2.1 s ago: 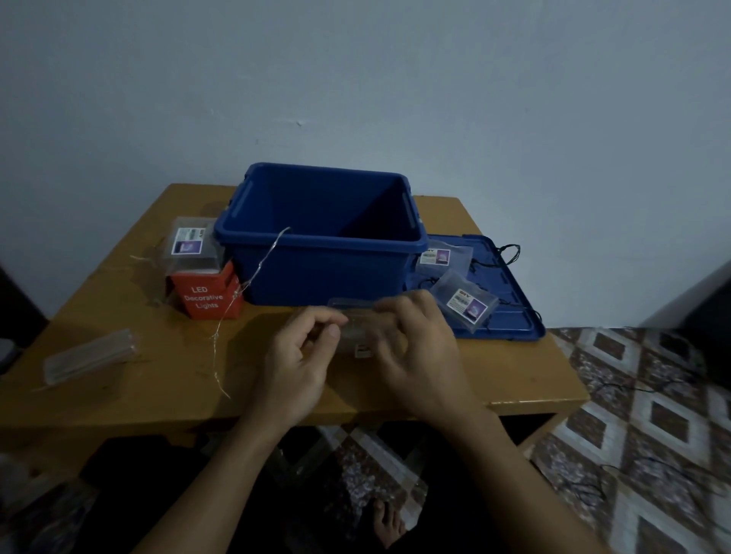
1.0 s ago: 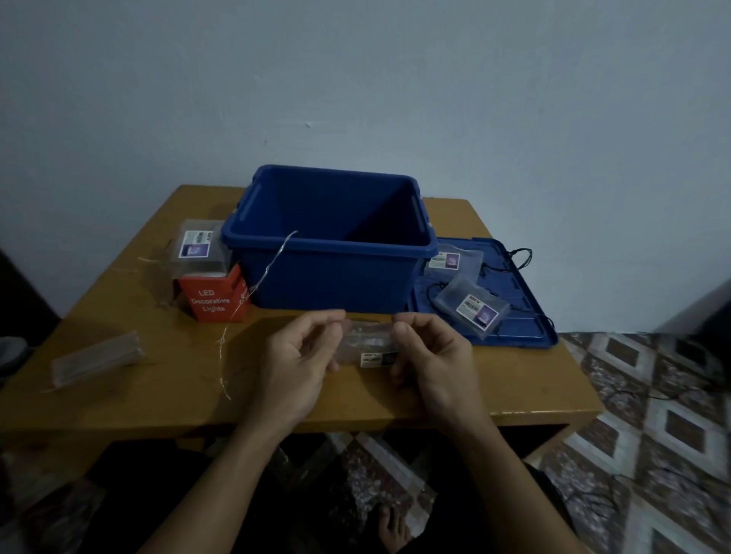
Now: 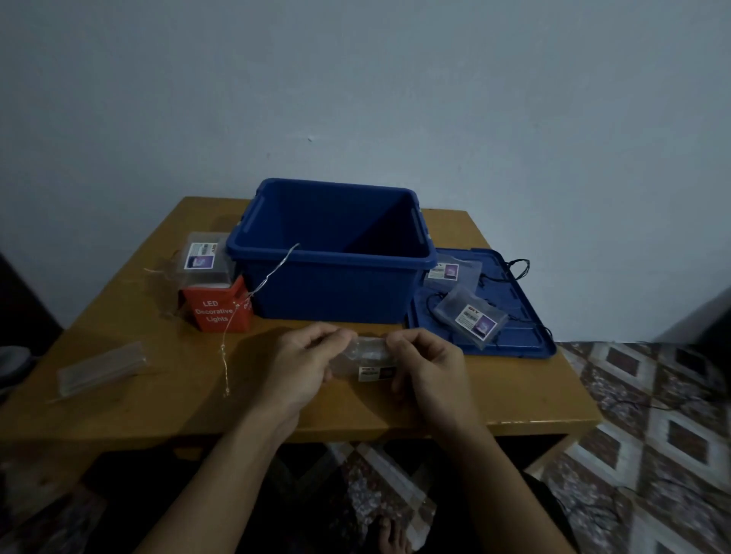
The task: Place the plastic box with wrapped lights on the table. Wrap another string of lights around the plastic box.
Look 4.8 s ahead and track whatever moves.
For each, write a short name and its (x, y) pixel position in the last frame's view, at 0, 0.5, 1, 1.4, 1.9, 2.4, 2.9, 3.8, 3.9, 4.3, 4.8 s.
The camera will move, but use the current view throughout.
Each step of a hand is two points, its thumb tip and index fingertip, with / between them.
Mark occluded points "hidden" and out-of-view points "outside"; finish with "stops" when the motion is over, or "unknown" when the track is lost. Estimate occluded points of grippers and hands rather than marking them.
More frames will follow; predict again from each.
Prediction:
clear plastic box with purple label: (368, 358) (369, 340) (370, 320) stops
string lights with clear battery case: (241, 303) (241, 303) (241, 303) (241, 303) (276, 263) (277, 273) (300, 207) (411, 434) (404, 445) (449, 472) (545, 494)
left hand: (344, 330)/(358, 337) (334, 323)/(341, 316) (335, 337)/(339, 307) (336, 341)/(334, 313) (286, 270)/(289, 250) (276, 286)/(276, 296) (208, 241)/(221, 265) (412, 466)/(400, 466) (400, 427)/(401, 463) (459, 542)/outside (464, 476)/(459, 502)
right hand: (393, 334)/(385, 350) (397, 328)/(396, 328) (397, 343)/(400, 316) (401, 345)/(405, 322) (364, 307)/(363, 291) (276, 257)/(286, 244) (301, 165)/(322, 212) (385, 276)/(369, 364) (382, 311)/(376, 371) (418, 413)/(433, 403) (499, 487)/(494, 431)

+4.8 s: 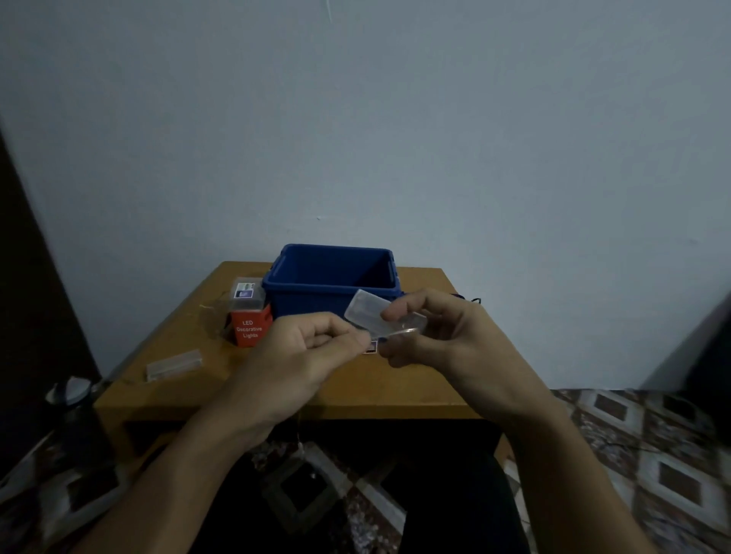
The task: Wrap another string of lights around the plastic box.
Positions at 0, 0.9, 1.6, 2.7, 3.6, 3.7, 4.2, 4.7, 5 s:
string lights with clear battery case: (383, 314) (427, 345) (437, 350) (432, 353) (444, 327) stops
left hand: (368, 330)/(370, 349) (416, 350)/(412, 332) (420, 355)/(420, 340) (404, 348)/(411, 358) (445, 352)/(448, 374) (444, 349)/(442, 369) (439, 356)/(436, 356) (435, 342)/(432, 370) (429, 340)/(436, 363)
right hand: (387, 344)/(387, 325) (447, 360)/(432, 328) (464, 368)/(443, 337) (468, 368)/(443, 350) (465, 346)/(463, 331) (464, 346)/(461, 331) (469, 347)/(455, 318) (472, 347)/(457, 322) (463, 344)/(455, 320)

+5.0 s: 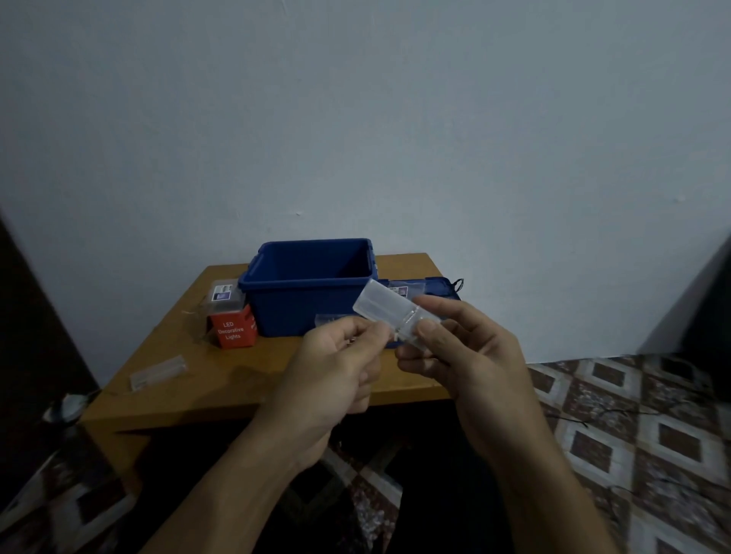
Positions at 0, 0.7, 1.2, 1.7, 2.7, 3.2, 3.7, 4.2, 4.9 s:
string lights with clear battery case: (396, 312) (402, 309) (406, 309) (372, 371) (395, 310) (399, 310) (401, 307) (408, 304) (378, 370)
left hand: (386, 322)/(395, 345) (395, 338)/(407, 334) (380, 346)/(384, 372) (381, 306)/(369, 334) (394, 329)/(400, 324) (392, 340)/(406, 306) (390, 337)/(403, 299) (387, 344)/(396, 355) (385, 313)/(375, 339)
right hand: (421, 324)/(414, 301) (426, 320)/(418, 298) (434, 324)/(418, 297) (396, 364)/(389, 357) (421, 323)/(419, 309) (423, 326)/(410, 297) (426, 327)/(412, 296) (434, 322)/(417, 294) (407, 361)/(386, 347)

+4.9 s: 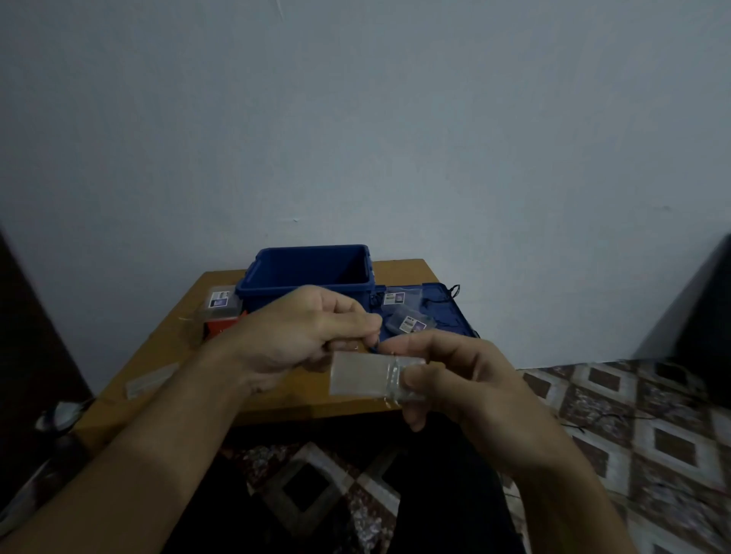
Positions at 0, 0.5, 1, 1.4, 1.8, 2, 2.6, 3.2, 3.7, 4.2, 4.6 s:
string lights with clear battery case: (376, 377) (409, 339) (400, 319) (400, 328) (399, 328) (401, 325) (407, 320) (407, 324) (378, 400) (398, 359) (393, 336)
left hand: (383, 320)/(373, 346) (392, 316)/(401, 339) (387, 329)/(376, 336) (380, 339)/(387, 340) (384, 343)/(389, 339) (385, 339)/(394, 332) (389, 339)/(402, 326) (372, 343)/(380, 359) (375, 338)/(371, 374) (385, 329)/(389, 348) (378, 339)/(359, 311)
right hand: (405, 369)/(383, 355) (415, 340)/(402, 318) (425, 327)/(414, 301) (422, 343)/(410, 303) (420, 346)/(406, 314) (422, 344)/(410, 316) (427, 337)/(420, 307) (434, 346)/(414, 315) (408, 396)/(387, 377) (406, 364)/(395, 341) (413, 349)/(403, 323)

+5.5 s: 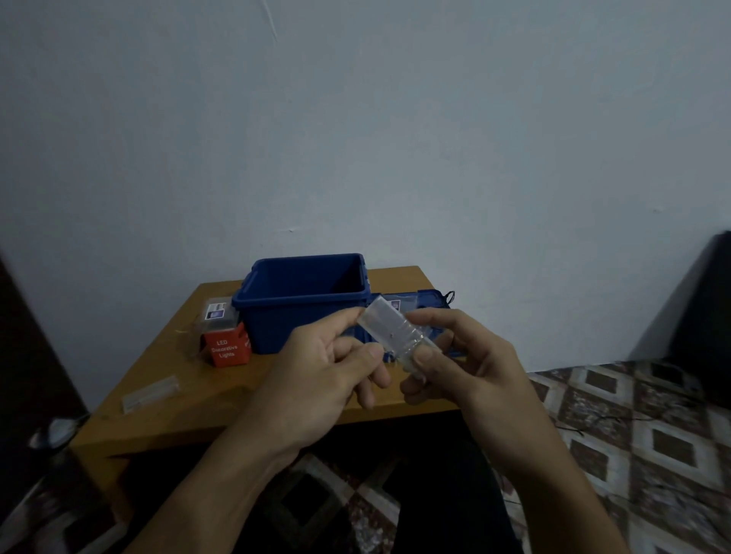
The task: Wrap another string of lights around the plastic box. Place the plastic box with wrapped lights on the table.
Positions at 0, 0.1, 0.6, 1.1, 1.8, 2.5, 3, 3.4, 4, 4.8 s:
string lights with clear battery case: (397, 335) (398, 334) (397, 328) (384, 332) (360, 353) (253, 359) (226, 349) (212, 340) (201, 342) (307, 370)
clear plastic box with purple label: (218, 313) (218, 313) (218, 313) (218, 313) (218, 313) (218, 313) (218, 313) (213, 308) (194, 307) (293, 352)
left hand: (381, 344)/(388, 300) (382, 343)/(385, 299) (374, 333)/(381, 293) (368, 331)/(372, 336) (360, 337)/(360, 343) (248, 340)/(255, 348) (201, 331)/(218, 335) (194, 312)/(195, 306) (176, 311)/(171, 309) (271, 362)/(268, 343)
right hand: (417, 350)/(405, 321) (418, 350)/(408, 324) (420, 347)/(401, 314) (404, 351)/(372, 325) (380, 332)/(354, 359) (262, 339)/(251, 358) (229, 331)/(226, 351) (214, 322)/(214, 338) (206, 325)/(203, 344) (311, 366)/(309, 367)

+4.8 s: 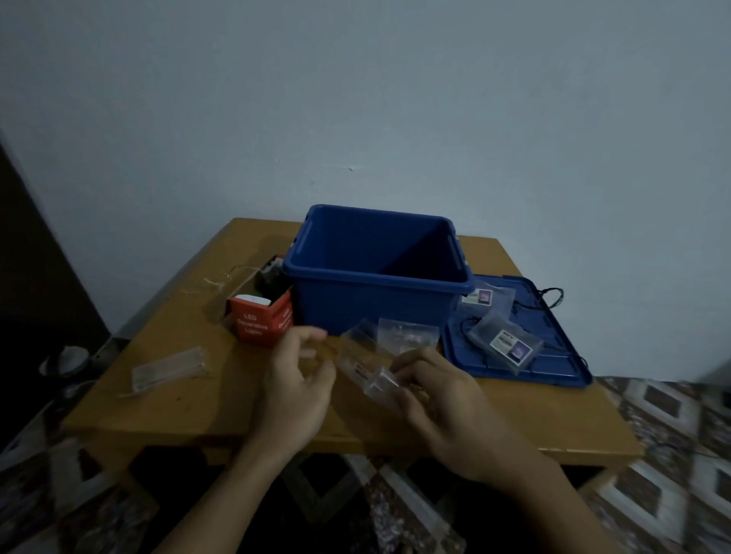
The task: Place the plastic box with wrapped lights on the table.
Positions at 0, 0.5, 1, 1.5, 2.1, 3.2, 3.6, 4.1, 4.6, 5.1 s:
string lights with clear battery case: (386, 392) (408, 382) (382, 349) (373, 365) (370, 379) (379, 380) (374, 380) (376, 376) (377, 373) (374, 378)
clear plastic box with purple label: (364, 356) (372, 372) (378, 382) (374, 381) (373, 381) (380, 375) (374, 373) stops
left hand: (330, 360)/(330, 335) (363, 377)/(374, 345) (367, 380)/(379, 348) (359, 384)/(367, 349) (361, 387)/(368, 359) (357, 367)/(345, 349) (350, 360)/(345, 347) (351, 357)/(354, 354) (349, 345)/(353, 353) (351, 353)/(360, 359)
right hand: (394, 387)/(388, 386) (418, 374)/(408, 373) (392, 344)/(381, 342) (378, 363)/(377, 359) (379, 374)/(380, 376) (403, 365)/(403, 360) (398, 359)/(398, 359) (405, 361)/(397, 357) (405, 350)/(397, 359) (402, 360)/(396, 367)

